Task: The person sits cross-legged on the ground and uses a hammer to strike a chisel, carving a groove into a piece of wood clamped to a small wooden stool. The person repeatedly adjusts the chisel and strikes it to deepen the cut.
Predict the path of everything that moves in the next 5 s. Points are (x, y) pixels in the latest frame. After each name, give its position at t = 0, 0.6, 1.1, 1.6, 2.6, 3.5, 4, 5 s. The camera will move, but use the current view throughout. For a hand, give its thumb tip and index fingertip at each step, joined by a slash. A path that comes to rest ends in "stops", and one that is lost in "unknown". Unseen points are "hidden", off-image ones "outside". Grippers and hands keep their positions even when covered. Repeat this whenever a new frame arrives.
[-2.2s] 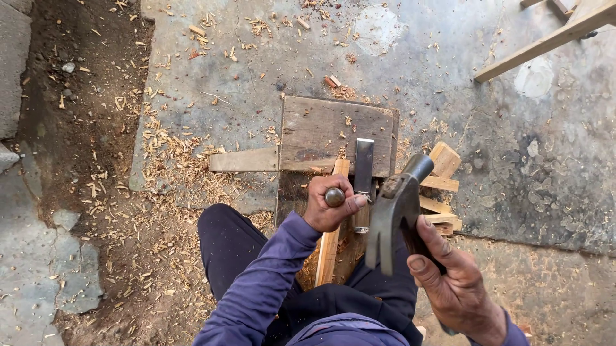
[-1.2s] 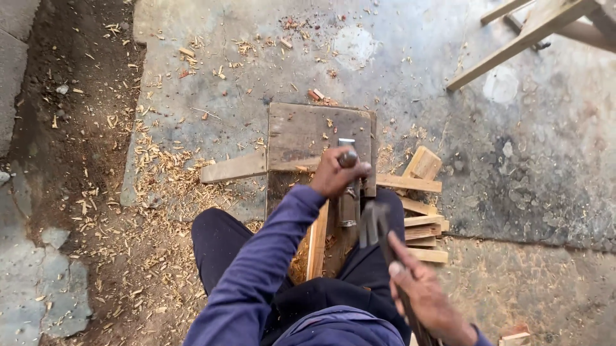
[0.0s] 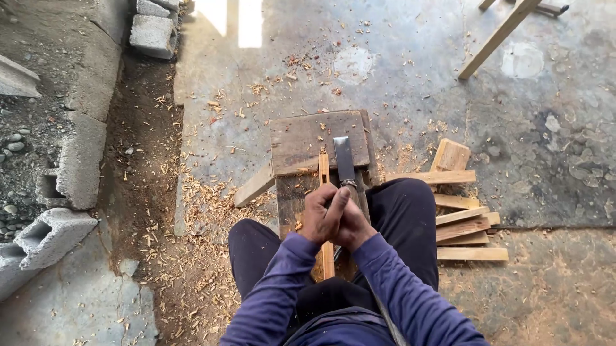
narrow chisel with round brown handle: (328, 207) (333, 226) (342, 231) (336, 224) (330, 221) (327, 224) (339, 233) (353, 220)
left hand: (341, 193)/(336, 205) (363, 264)/(349, 251) (334, 238)/(333, 234) (336, 231)/(335, 220) (332, 238)/(329, 224) (326, 238)/(323, 225) (340, 276)/(337, 234) (376, 288)/(385, 248)
right hand: (333, 190)/(319, 202) (332, 214)/(330, 230) (345, 232)/(335, 237) (334, 217)/(327, 224) (336, 219)/(324, 226) (333, 221)/(324, 229) (345, 224)/(330, 234) (371, 229)/(354, 227)

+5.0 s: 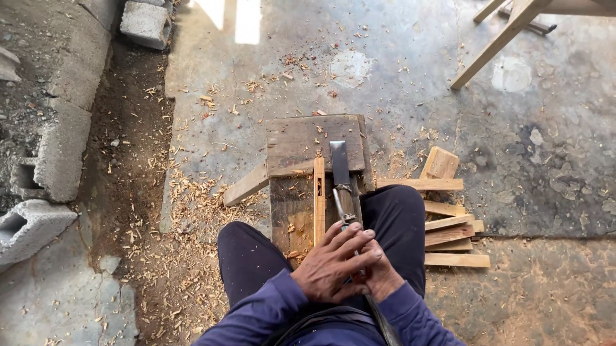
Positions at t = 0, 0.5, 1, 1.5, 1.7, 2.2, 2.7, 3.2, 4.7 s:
claw hammer: (375, 309) (364, 272) (393, 268) (371, 240) (341, 208) (346, 211) (420, 267) (406, 268) (327, 180)
narrow chisel with round brown handle: (345, 223) (295, 173) (307, 170) (332, 199) (328, 200) (322, 208) (330, 144) (309, 144) hidden
left hand: (366, 292)/(377, 253) (318, 165)/(310, 168) (329, 165)/(321, 169) (356, 194)/(342, 192) (352, 198)/(350, 191) (348, 211)/(333, 203) (352, 143)/(342, 151) (333, 141)/(319, 147) (343, 173)/(341, 170)
right hand: (362, 232)/(345, 229) (357, 276)/(374, 270) (389, 275)/(381, 275) (368, 263)/(378, 230) (356, 240)/(351, 214) (353, 236)/(351, 205) (419, 278)/(430, 255) (403, 283)/(411, 256) (345, 207)/(339, 178)

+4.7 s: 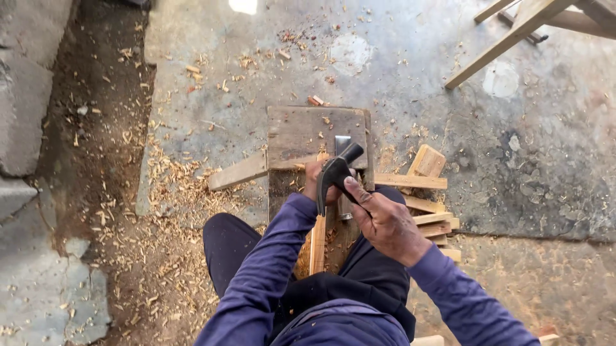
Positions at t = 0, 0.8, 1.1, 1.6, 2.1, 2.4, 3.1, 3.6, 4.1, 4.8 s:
claw hammer: (348, 187) (414, 242) (393, 251) (423, 261) (423, 256) (400, 237) (416, 266) (420, 272) (388, 286) (349, 274)
narrow chisel with round brown handle: hidden (329, 176) (320, 166) (359, 215) (358, 206) (348, 190) (352, 225) (335, 164) (328, 229) (318, 228)
left hand: (350, 173)/(347, 170) (350, 165)/(338, 172) (344, 163)/(330, 171) (392, 228)/(376, 227) (381, 200)/(371, 204) (365, 187)/(355, 184) (383, 248)/(367, 244) (359, 165)/(344, 171) (354, 242)/(337, 240) (337, 239)/(327, 233)
right hand: (354, 212)/(350, 180) (408, 264)/(415, 231) (387, 271)/(392, 238) (420, 269)/(432, 239) (421, 271)/(434, 241) (391, 249)/(396, 220) (405, 281)/(402, 270) (408, 282)/(403, 269) (379, 299)/(383, 293) (344, 291)/(353, 281)

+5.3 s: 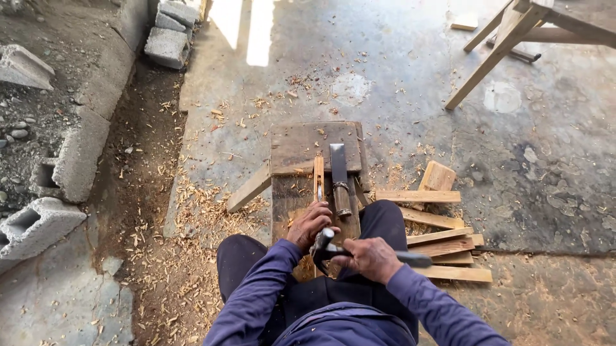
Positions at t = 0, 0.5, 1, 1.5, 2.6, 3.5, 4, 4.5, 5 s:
claw hammer: (351, 254) (385, 276) (388, 269) (379, 279) (375, 286) (345, 267) (348, 257) (350, 260) (387, 280)
narrow chisel with round brown handle: (320, 216) (324, 233) (327, 216) (329, 228) (331, 233) (325, 223) (324, 218) (320, 219) (325, 184)
left hand: (336, 227)/(327, 221) (329, 243)/(333, 241) (342, 249)/(344, 241) (347, 254)/(334, 244) (336, 261)/(341, 255) (332, 245)/(330, 233) (333, 240)/(329, 229) (331, 232)/(326, 223) (348, 185)/(331, 178)
right hand: (335, 262)/(353, 254) (378, 278)/(389, 284) (382, 271)/(387, 277) (373, 287)/(379, 287) (365, 292)/(375, 291) (335, 276)/(354, 269) (333, 275)/(348, 266) (337, 267)/(355, 258) (377, 288)/(391, 288)

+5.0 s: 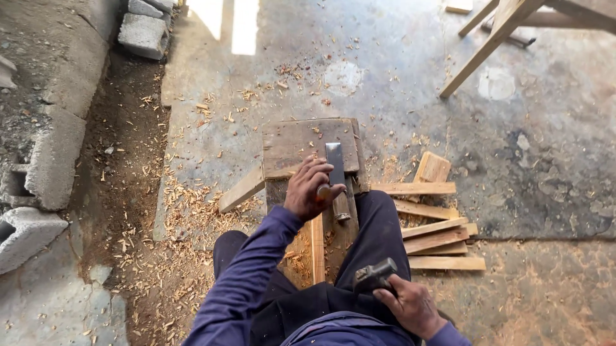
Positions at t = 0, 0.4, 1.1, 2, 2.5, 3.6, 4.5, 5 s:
claw hammer: (385, 284) (385, 276) (415, 271) (363, 213) (361, 213) (422, 265) (334, 189) (423, 263)
narrow chisel with round brown handle: (321, 189) (300, 183) (355, 212) (333, 194) (329, 199) (310, 151) (327, 182) (326, 161)
left hand: (345, 190)/(327, 183) (309, 176)/(309, 168) (385, 233)/(380, 224) (354, 192)/(343, 191) (344, 202)/(339, 204) (329, 142)/(322, 152) (343, 178)/(335, 181) (346, 156)/(333, 167)
right hand: (375, 292)/(388, 291) (378, 284)/(389, 287) (414, 277)/(404, 277) (368, 227)/(367, 235) (361, 218)/(367, 236) (430, 263)/(418, 274) (343, 205)/(350, 210) (425, 265)/(421, 281)

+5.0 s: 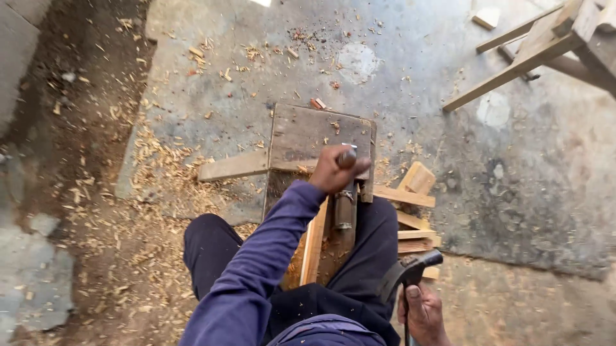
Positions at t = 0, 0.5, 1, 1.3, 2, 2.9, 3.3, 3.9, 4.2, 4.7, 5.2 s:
claw hammer: (410, 281) (386, 296) (389, 289) (415, 252) (412, 229) (396, 293) (364, 318) outside stops
narrow chisel with round brown handle: (344, 161) (341, 171) (335, 151) (345, 176) (348, 162) (331, 177) (345, 274) (342, 259) (343, 255) (323, 243) (329, 243)
left hand: (369, 163)/(350, 169) (372, 140)/(358, 149) (361, 145)/(346, 154) (369, 174)/(352, 179) (374, 167)/(360, 168) (362, 179)/(346, 174) (360, 282)/(358, 272) (356, 321)/(367, 282) (370, 316)/(353, 255) (335, 282)/(330, 253) (360, 266)/(343, 247)
right hand: (415, 285)/(403, 297) (382, 297)/(374, 312) (386, 293)/(378, 308) (408, 258)/(395, 265) (404, 231)/(391, 243) (383, 265)/(377, 278) (341, 278)/(338, 279) (341, 249)/(327, 249) (338, 244)/(326, 255) (325, 232)/(316, 240) (324, 228)/(318, 235)

